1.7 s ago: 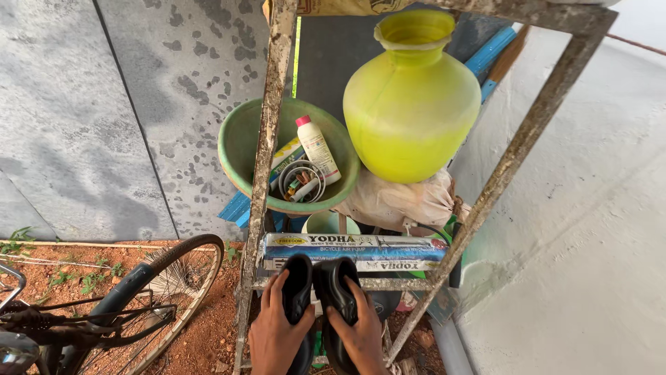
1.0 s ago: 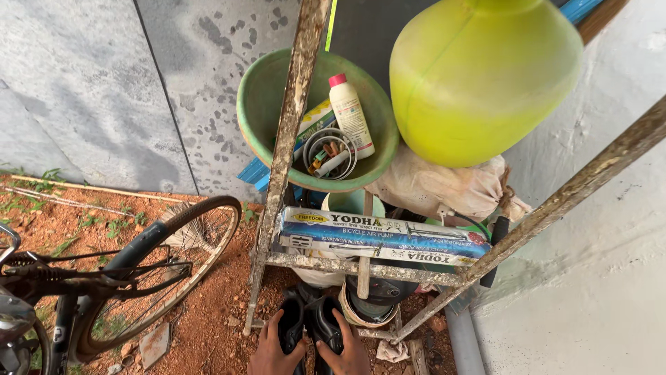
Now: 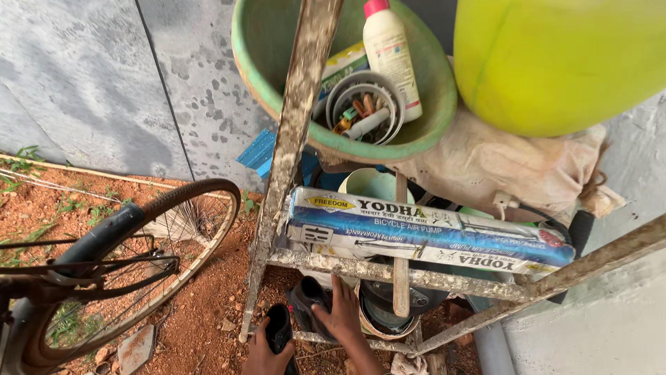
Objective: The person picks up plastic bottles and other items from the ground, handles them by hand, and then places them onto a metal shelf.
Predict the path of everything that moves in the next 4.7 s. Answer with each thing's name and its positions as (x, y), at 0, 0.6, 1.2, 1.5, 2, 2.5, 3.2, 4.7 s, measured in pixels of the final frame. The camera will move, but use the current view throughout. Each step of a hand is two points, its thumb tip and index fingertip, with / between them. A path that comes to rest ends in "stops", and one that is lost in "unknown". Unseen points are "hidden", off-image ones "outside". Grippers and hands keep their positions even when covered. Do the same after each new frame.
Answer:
black shoe: (279, 333) (285, 334) (301, 305) (301, 305) (301, 305) hidden hidden hidden
left hand: (290, 342)/(264, 320) (303, 327)/(271, 318) (292, 329)/(256, 324) (309, 331)/(276, 321) (351, 366)/(336, 326) outside unknown
right hand: (312, 306)/(335, 271) (299, 342)/(303, 330) (355, 310)/(371, 307) (354, 323)/(360, 312) outside/(343, 339) outside unknown

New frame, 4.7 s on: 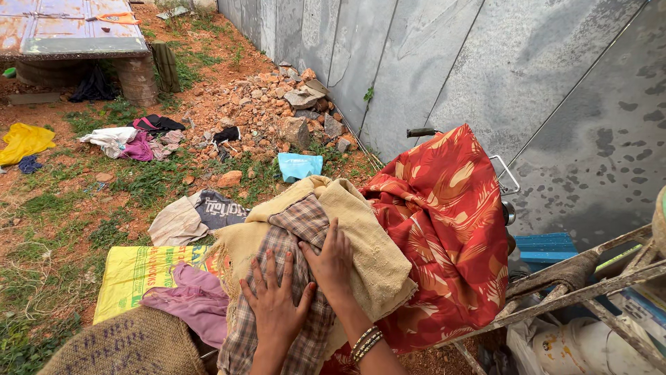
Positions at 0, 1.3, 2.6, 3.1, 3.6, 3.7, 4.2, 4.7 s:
frayed tan cloth: (338, 250) (304, 252) outside outside outside outside outside outside
brown plaid cloth: (281, 286) (349, 331) outside hidden hidden hidden hidden outside
left hand: (312, 285)/(288, 254) (311, 309)/(280, 256) outside outside outside outside outside outside
right hand: (301, 246)/(338, 219) (390, 307)/(389, 283) outside outside outside outside outside outside

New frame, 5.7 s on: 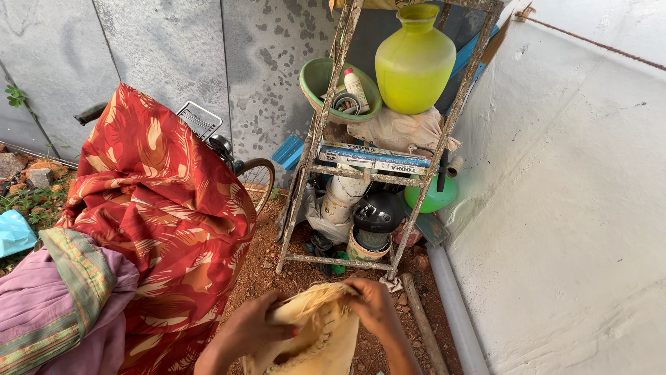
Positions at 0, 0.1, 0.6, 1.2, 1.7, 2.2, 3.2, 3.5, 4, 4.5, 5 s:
frayed tan cloth: (312, 333) (311, 327) (315, 343) (313, 336) (377, 330) (377, 367) (378, 366) (373, 355) (360, 358) (350, 364) (370, 350)
left hand: (293, 331)/(285, 301) (282, 318)/(276, 308) (323, 300)/(328, 290) (317, 303)/(312, 285) (302, 326)/(309, 330) (372, 325)/(376, 303) (327, 350)/(326, 343) (293, 338)/(296, 337) (356, 322)/(358, 315) (366, 337)/(359, 321) (341, 347)/(336, 343)
right hand: (343, 298)/(337, 291) (352, 288)/(349, 283) (318, 325)/(324, 268) (339, 285)/(336, 288) (482, 274)/(470, 261) (397, 337)/(404, 286) (427, 317)/(426, 314) (464, 303)/(464, 305) (409, 321)/(420, 284) (365, 337)/(369, 331) (419, 317)/(415, 310)

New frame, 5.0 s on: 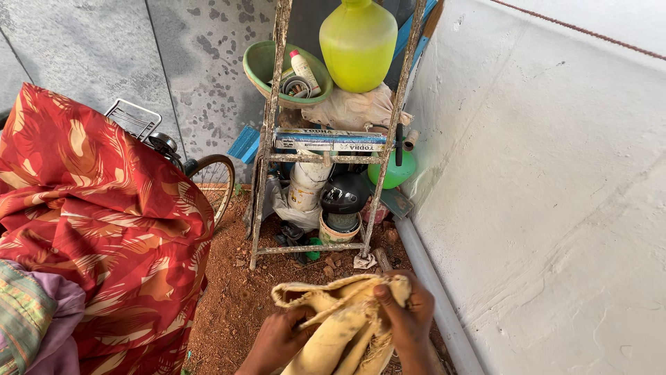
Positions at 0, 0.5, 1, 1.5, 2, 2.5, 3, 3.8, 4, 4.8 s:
frayed tan cloth: (340, 326) (340, 324) (314, 350) (307, 354) (320, 337) (313, 331) (299, 368) (290, 347) (283, 337) (289, 346)
left hand: (314, 329)/(309, 325) (262, 312)/(265, 323) (328, 307)/(323, 303) (309, 307)/(303, 298) (238, 330)/(237, 318) (257, 305)/(255, 300) (294, 322)/(298, 307) (251, 335)/(259, 314) (237, 323)/(239, 312) (270, 289)/(274, 294)
right hand: (381, 286)/(378, 281) (425, 263)/(424, 269) (339, 307)/(337, 280) (313, 313)/(321, 308) (376, 287)/(376, 286) (364, 273)/(369, 278) (300, 332)/(298, 312) (302, 289)/(305, 278) (311, 270)/(314, 259) (300, 282)/(299, 270)

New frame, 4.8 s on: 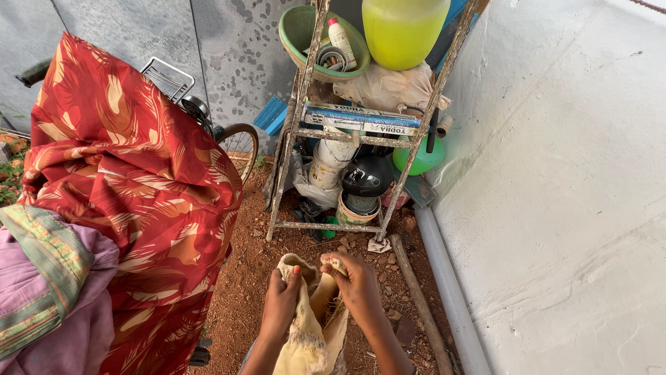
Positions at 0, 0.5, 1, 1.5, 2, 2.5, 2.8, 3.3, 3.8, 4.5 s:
frayed tan cloth: (311, 328) (296, 330) (300, 330) (300, 328) (300, 329) (299, 331) (302, 330) (322, 331) (343, 326) (361, 336)
left hand: (295, 269)/(298, 274) (302, 286)/(295, 300) (307, 286)/(300, 296) (299, 283)/(295, 288) (294, 282)/(289, 289) (300, 281)/(296, 286) (304, 284)/(302, 283) (306, 285)/(301, 303) (340, 307)/(316, 303) (348, 338)/(343, 310)
right hand: (327, 266)/(326, 254) (314, 290)/(316, 280) (317, 293)/(312, 277) (318, 294)/(319, 275) (332, 288)/(335, 287) (313, 297)/(316, 281) (317, 300)/(319, 281) (345, 292)/(342, 278) (389, 275)/(386, 265) (430, 270)/(428, 270)

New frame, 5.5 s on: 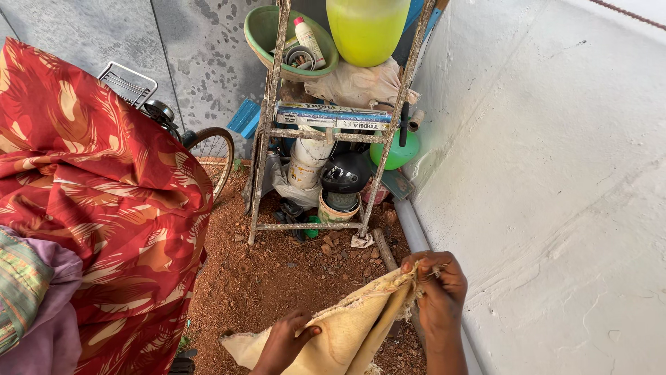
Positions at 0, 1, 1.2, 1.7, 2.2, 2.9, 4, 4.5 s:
frayed tan cloth: (338, 331) (359, 305) (344, 303) (346, 334) (333, 338) (314, 324) (262, 336) (272, 343)
left hand: (320, 329)/(314, 326) (323, 270)/(313, 259) (325, 269)/(310, 271) (352, 302)/(341, 294) (336, 311)/(316, 300) (275, 329)/(249, 325) (286, 337)/(287, 326) (277, 333)/(261, 317)
right hand: (421, 267)/(422, 266) (451, 257)/(448, 247) (420, 257)/(415, 248) (335, 321)/(330, 274) (340, 305)/(348, 301) (392, 249)/(394, 251) (277, 358)/(270, 311) (284, 324)/(284, 318)

